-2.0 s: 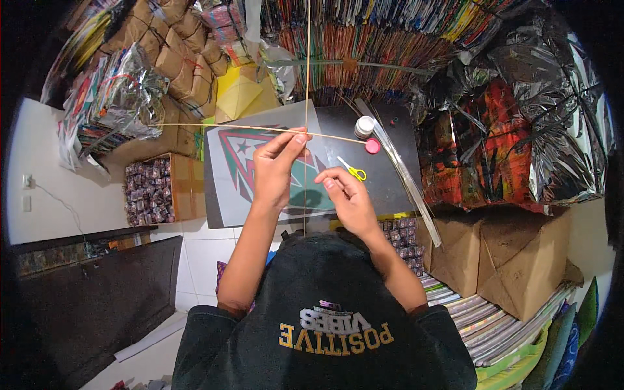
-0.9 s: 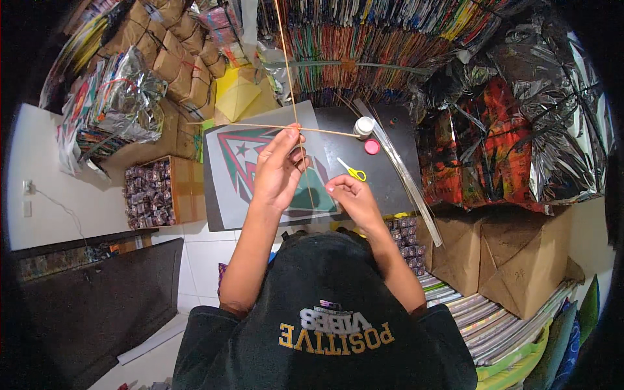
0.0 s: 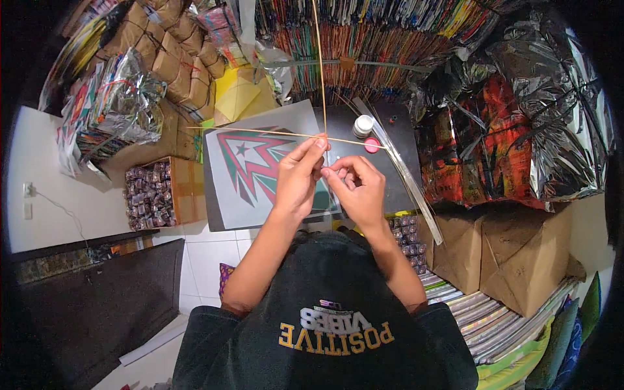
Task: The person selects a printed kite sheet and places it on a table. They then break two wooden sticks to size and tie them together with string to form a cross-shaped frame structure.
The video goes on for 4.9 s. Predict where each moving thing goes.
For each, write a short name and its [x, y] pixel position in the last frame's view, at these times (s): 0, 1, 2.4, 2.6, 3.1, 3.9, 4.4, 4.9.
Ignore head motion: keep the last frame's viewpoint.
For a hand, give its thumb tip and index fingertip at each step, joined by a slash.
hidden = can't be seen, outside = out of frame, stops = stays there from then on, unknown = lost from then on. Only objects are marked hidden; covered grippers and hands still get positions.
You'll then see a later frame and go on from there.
crossed wooden stick frame: [326, 137] [339, 152] [330, 149] [332, 150] [331, 149] [338, 152] [337, 151] [332, 149]
left hand: [320, 143]/[324, 137] [333, 156]/[338, 151] [323, 153]/[329, 148] [324, 153]/[331, 148] [324, 153]/[330, 148] [331, 155]/[336, 152] [330, 154]/[336, 151] [325, 153]/[331, 148]
right hand: [328, 172]/[336, 166] [330, 169]/[336, 163] [340, 173]/[340, 163] [343, 171]/[344, 161] [335, 193]/[335, 170] [331, 180]/[336, 168] [342, 175]/[340, 166] [340, 183]/[337, 175]

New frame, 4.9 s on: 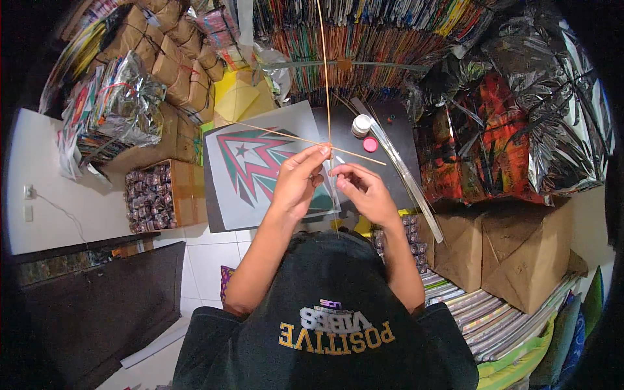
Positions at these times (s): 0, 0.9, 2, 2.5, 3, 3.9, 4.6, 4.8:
right hand: [339, 181]/[335, 173] [342, 180]/[337, 163] [336, 167]/[335, 164] [332, 164]/[339, 157] [331, 162]/[336, 150] [344, 157]/[351, 145] [341, 165]/[336, 165] [338, 168]/[336, 169]

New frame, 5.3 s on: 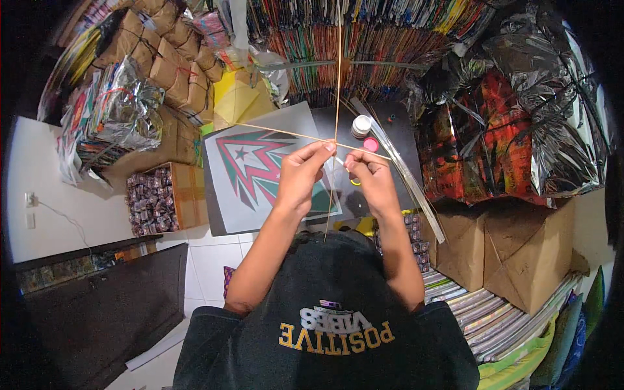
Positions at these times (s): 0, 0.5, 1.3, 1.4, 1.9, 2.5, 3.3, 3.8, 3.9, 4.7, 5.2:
crossed wooden stick frame: [335, 144] [319, 137] [294, 126] [292, 126] [324, 136] [325, 144] [338, 151] [357, 165] [355, 165] [354, 166] [348, 171]
thin string: [342, 161] [349, 153] [423, 158] [426, 158] hidden hidden hidden hidden hidden hidden hidden
left hand: [331, 147]/[334, 145] [315, 141]/[318, 138] [289, 131]/[293, 128] [287, 131]/[291, 128] [320, 139]/[323, 137] [319, 146]/[325, 146] [333, 153]/[336, 153] [353, 168]/[357, 166] [350, 168]/[355, 165] [350, 168]/[353, 165] [344, 174]/[345, 172]
right hand: [347, 164]/[346, 166] [392, 163]/[391, 171] [463, 169]/[460, 159] [464, 171]/[458, 159] [388, 174]/[393, 153] [378, 163]/[372, 162] [437, 155]/[434, 149] [368, 173]/[355, 158] [367, 174]/[356, 167] [366, 161]/[357, 163] [366, 172]/[357, 176]

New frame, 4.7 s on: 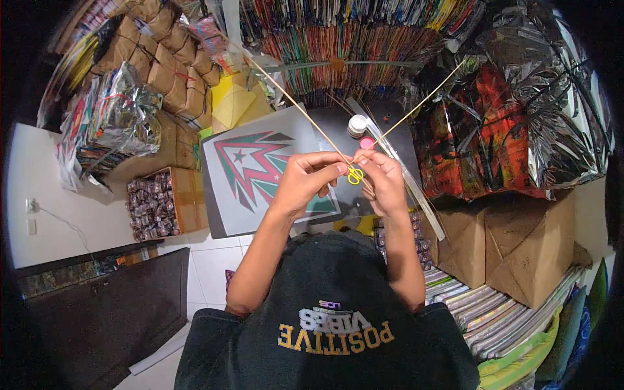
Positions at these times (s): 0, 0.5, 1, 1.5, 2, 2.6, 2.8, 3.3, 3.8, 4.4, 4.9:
crossed wooden stick frame: [349, 164] [343, 169] [328, 159] [324, 155] [308, 151] [300, 154] [301, 152] [308, 150] [304, 148] [316, 148] [327, 142]
left hand: [345, 166]/[348, 163] [339, 172]/[340, 170] [322, 162]/[325, 157] [318, 160]/[321, 153] [303, 154]/[304, 149] [298, 156]/[295, 148] [300, 155]/[297, 148] [306, 153]/[303, 146] [301, 151]/[300, 144] [310, 153]/[311, 144] [319, 168]/[316, 160]
right hand: [361, 159]/[353, 161] [362, 170]/[353, 174] [352, 173]/[344, 175] [330, 188]/[319, 190] [353, 175]/[346, 174] [377, 152]/[374, 142] [367, 153]/[372, 136] [368, 164]/[374, 128] [379, 161]/[377, 137] [328, 160]/[323, 144] [330, 146]/[330, 142]

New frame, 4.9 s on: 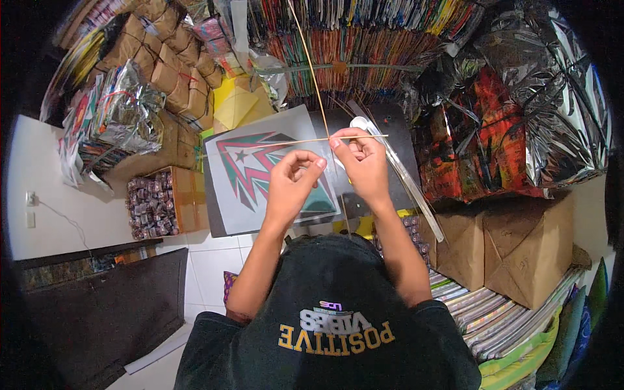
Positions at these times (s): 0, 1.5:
crossed wooden stick frame: [330, 139] [327, 168]
right hand: [333, 143]/[332, 140] [368, 138]/[367, 119]

